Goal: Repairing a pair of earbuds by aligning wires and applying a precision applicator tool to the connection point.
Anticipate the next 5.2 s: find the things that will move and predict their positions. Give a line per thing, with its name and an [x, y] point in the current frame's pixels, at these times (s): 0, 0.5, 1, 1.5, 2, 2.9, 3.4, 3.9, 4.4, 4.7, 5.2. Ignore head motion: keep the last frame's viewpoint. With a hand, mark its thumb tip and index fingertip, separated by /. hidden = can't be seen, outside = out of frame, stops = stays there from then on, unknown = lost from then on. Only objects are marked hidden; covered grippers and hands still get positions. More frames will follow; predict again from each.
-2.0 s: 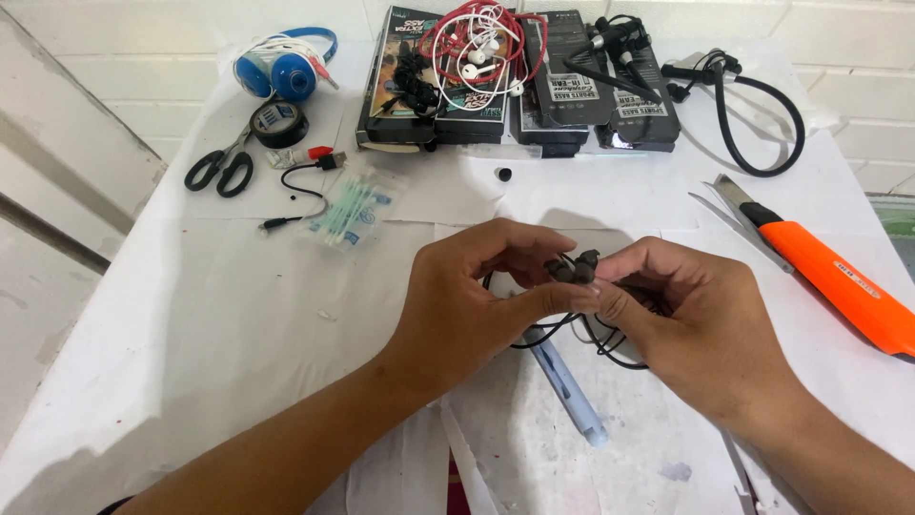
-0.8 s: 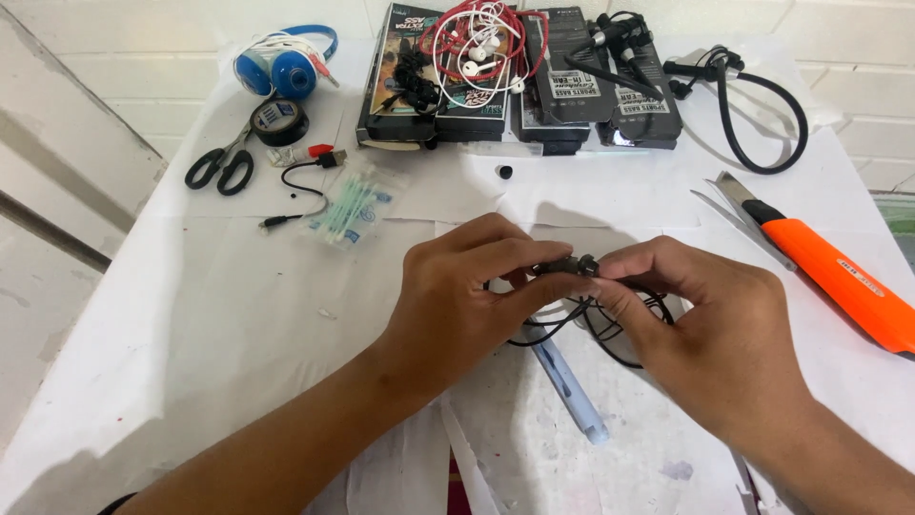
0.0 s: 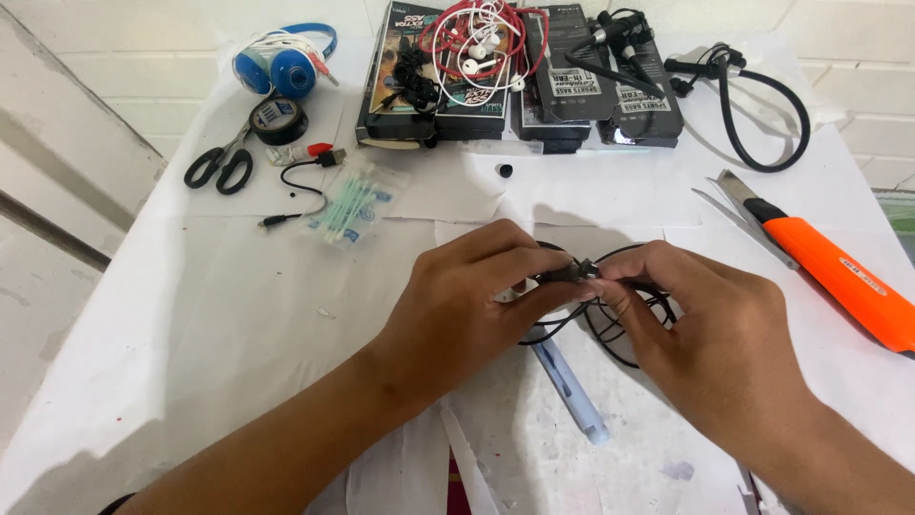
black wired earbuds: [580, 286] [585, 288] [585, 289] [579, 294] [563, 262] [556, 279] [562, 266] [567, 269] [560, 256] [561, 260] [585, 279]
light blue precision knife: [569, 388] [569, 388] [569, 388] [569, 388] [569, 388] [569, 388] [569, 388] [569, 388] [569, 388] [546, 424] [734, 196]
left hand: [587, 296]/[573, 260] [590, 298]/[573, 264] [582, 294]/[578, 261] [567, 269]/[556, 248] [468, 156]/[458, 133] [352, 91]/[346, 83] [526, 254]/[515, 242] [526, 249]/[518, 231] [516, 227]/[508, 212] [526, 235]/[521, 214] [561, 289]/[577, 261]
right hand: [602, 284]/[607, 280] [607, 287]/[611, 285] [605, 289]/[606, 285] [591, 296]/[592, 269] [607, 297]/[600, 246] [698, 265]/[672, 182] [682, 248]/[651, 206] [749, 200]/[758, 161] [604, 375]/[544, 402] [554, 446]/[529, 430] [713, 197]/[702, 167]

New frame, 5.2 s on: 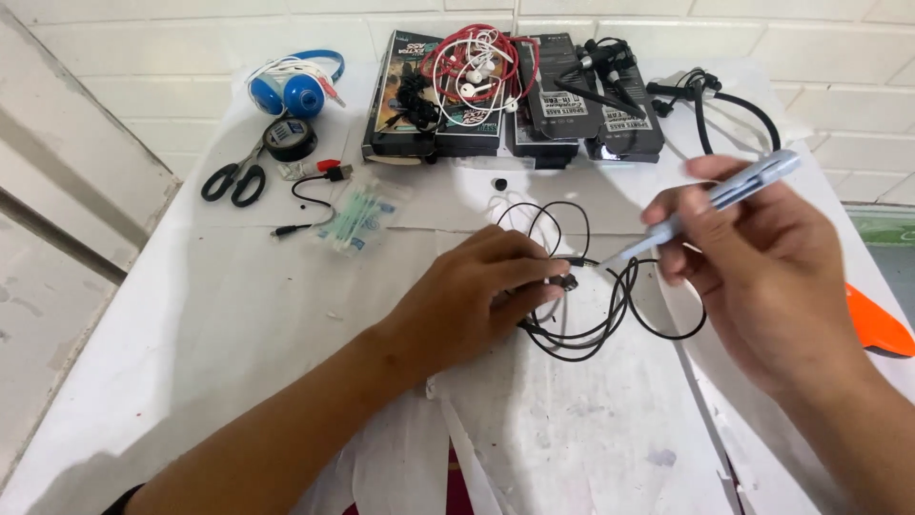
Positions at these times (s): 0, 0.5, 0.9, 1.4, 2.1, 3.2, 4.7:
black wired earbuds: [576, 283] [568, 286] [570, 292] [572, 301] stops
light blue precision knife: [708, 205] [658, 228] [658, 231] [666, 237] [646, 253] stops
left hand: [554, 292]/[569, 266] [564, 295]/[564, 279] [562, 298]/[570, 281] [560, 314]/[568, 300] [545, 307]/[560, 299] [554, 311]/[561, 272] [555, 312]/[564, 271]
right hand: [690, 206]/[680, 179] [633, 224]/[627, 234] [629, 227]/[627, 238] [640, 224]/[631, 236] [611, 253]/[611, 258] [611, 261]/[611, 257] [619, 253]/[624, 255]

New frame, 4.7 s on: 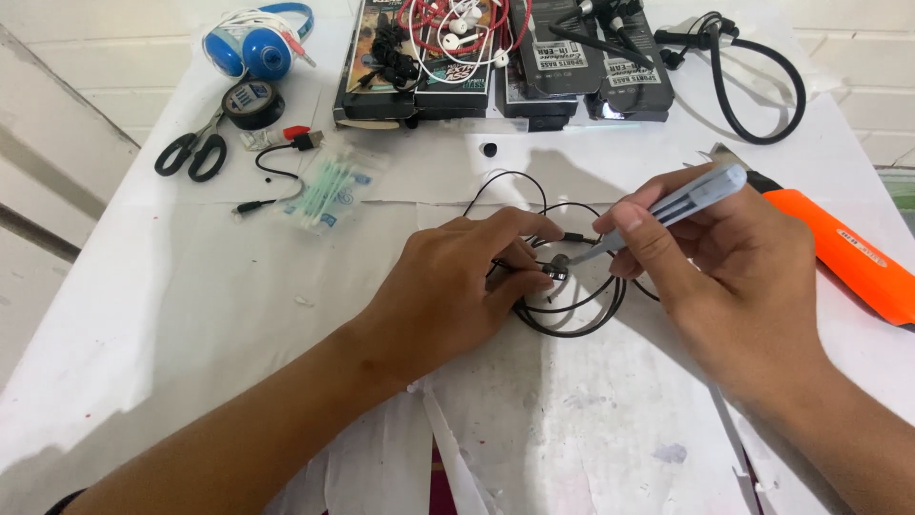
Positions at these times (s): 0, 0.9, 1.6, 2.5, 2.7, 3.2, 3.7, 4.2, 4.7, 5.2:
left hand: [549, 283]/[558, 237] [545, 279]/[551, 238] [539, 272]/[557, 241] [537, 268]/[557, 239] [537, 268]/[559, 239] [541, 267]/[560, 239] [533, 264]/[558, 239] stops

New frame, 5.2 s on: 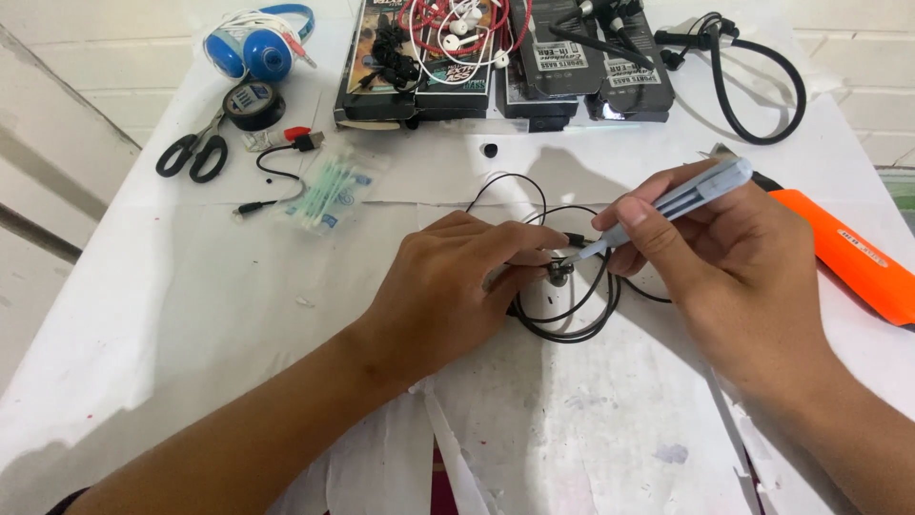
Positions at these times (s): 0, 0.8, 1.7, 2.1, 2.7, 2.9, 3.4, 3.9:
left hand: [533, 262]/[556, 241] [535, 268]/[554, 240] [548, 270]/[558, 237] stops
right hand: [626, 206]/[629, 214] [632, 203]/[636, 209] [614, 220]/[620, 222] [607, 222]/[611, 223] [608, 219]/[619, 222] [613, 217]/[622, 222] [614, 216]/[627, 218] [623, 211]/[632, 212]

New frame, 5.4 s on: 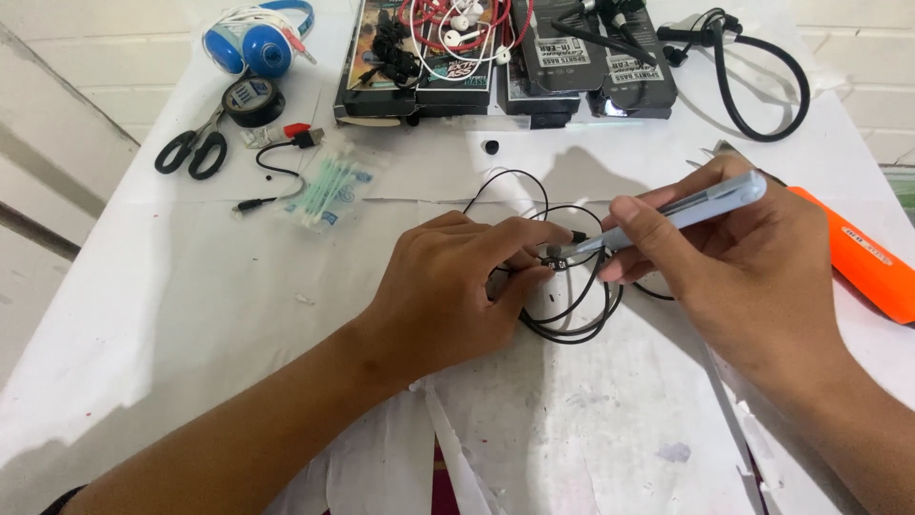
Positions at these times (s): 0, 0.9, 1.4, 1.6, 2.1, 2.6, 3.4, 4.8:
light blue precision knife: [669, 217] [654, 237] [651, 255] [648, 261] [639, 266] [644, 265] [645, 264] [685, 197]
left hand: [547, 273]/[563, 238] [549, 269]/[561, 237] [549, 272]/[562, 238] [552, 272]/[562, 236] [547, 272]/[560, 238] [542, 274]/[562, 236] [546, 271]/[559, 236] [539, 251]/[547, 221]
right hand: [618, 205]/[630, 225] [599, 228]/[634, 241] [587, 243]/[615, 254] [584, 253]/[617, 262] [578, 274]/[606, 267] [581, 264]/[609, 266] [584, 265]/[610, 271] [642, 192]/[672, 167]

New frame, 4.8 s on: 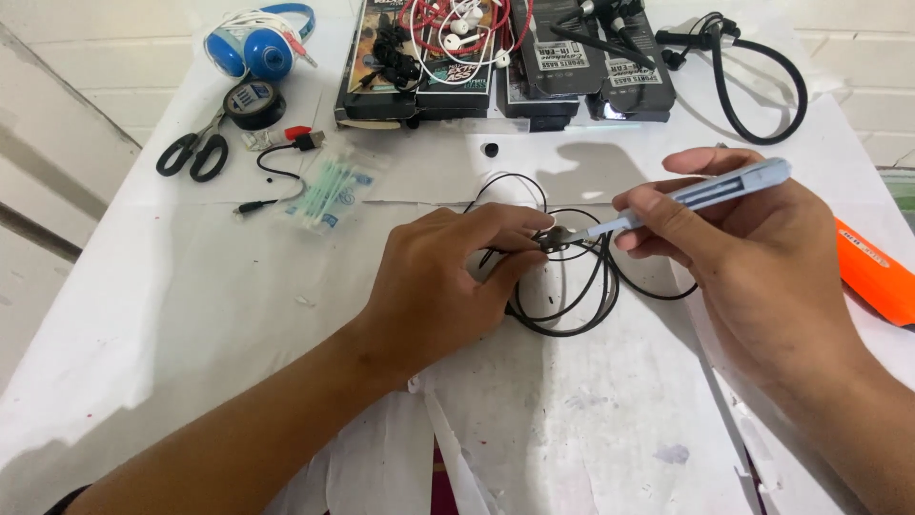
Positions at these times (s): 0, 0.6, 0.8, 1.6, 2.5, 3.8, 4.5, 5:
black wired earbuds: [560, 255] [565, 256] [565, 260] [568, 274] [569, 273] [571, 281] [572, 275] [571, 272]
light blue precision knife: [683, 200] [686, 196] [681, 199] [658, 212] [661, 210] [652, 217] [667, 200] [687, 189]
left hand: [538, 254]/[546, 224] [537, 251]/[543, 239] [531, 252]/[547, 245] [534, 258]/[556, 264] [536, 265]/[555, 263] [532, 270]/[558, 277] [539, 266]/[553, 272] [546, 268]/[553, 268]
right hand: [641, 195]/[670, 171] [657, 194]/[684, 156] [657, 196]/[682, 158] [637, 213]/[659, 177] [641, 208]/[670, 183] [621, 220]/[650, 186] [626, 216]/[665, 176] [657, 190]/[702, 166]

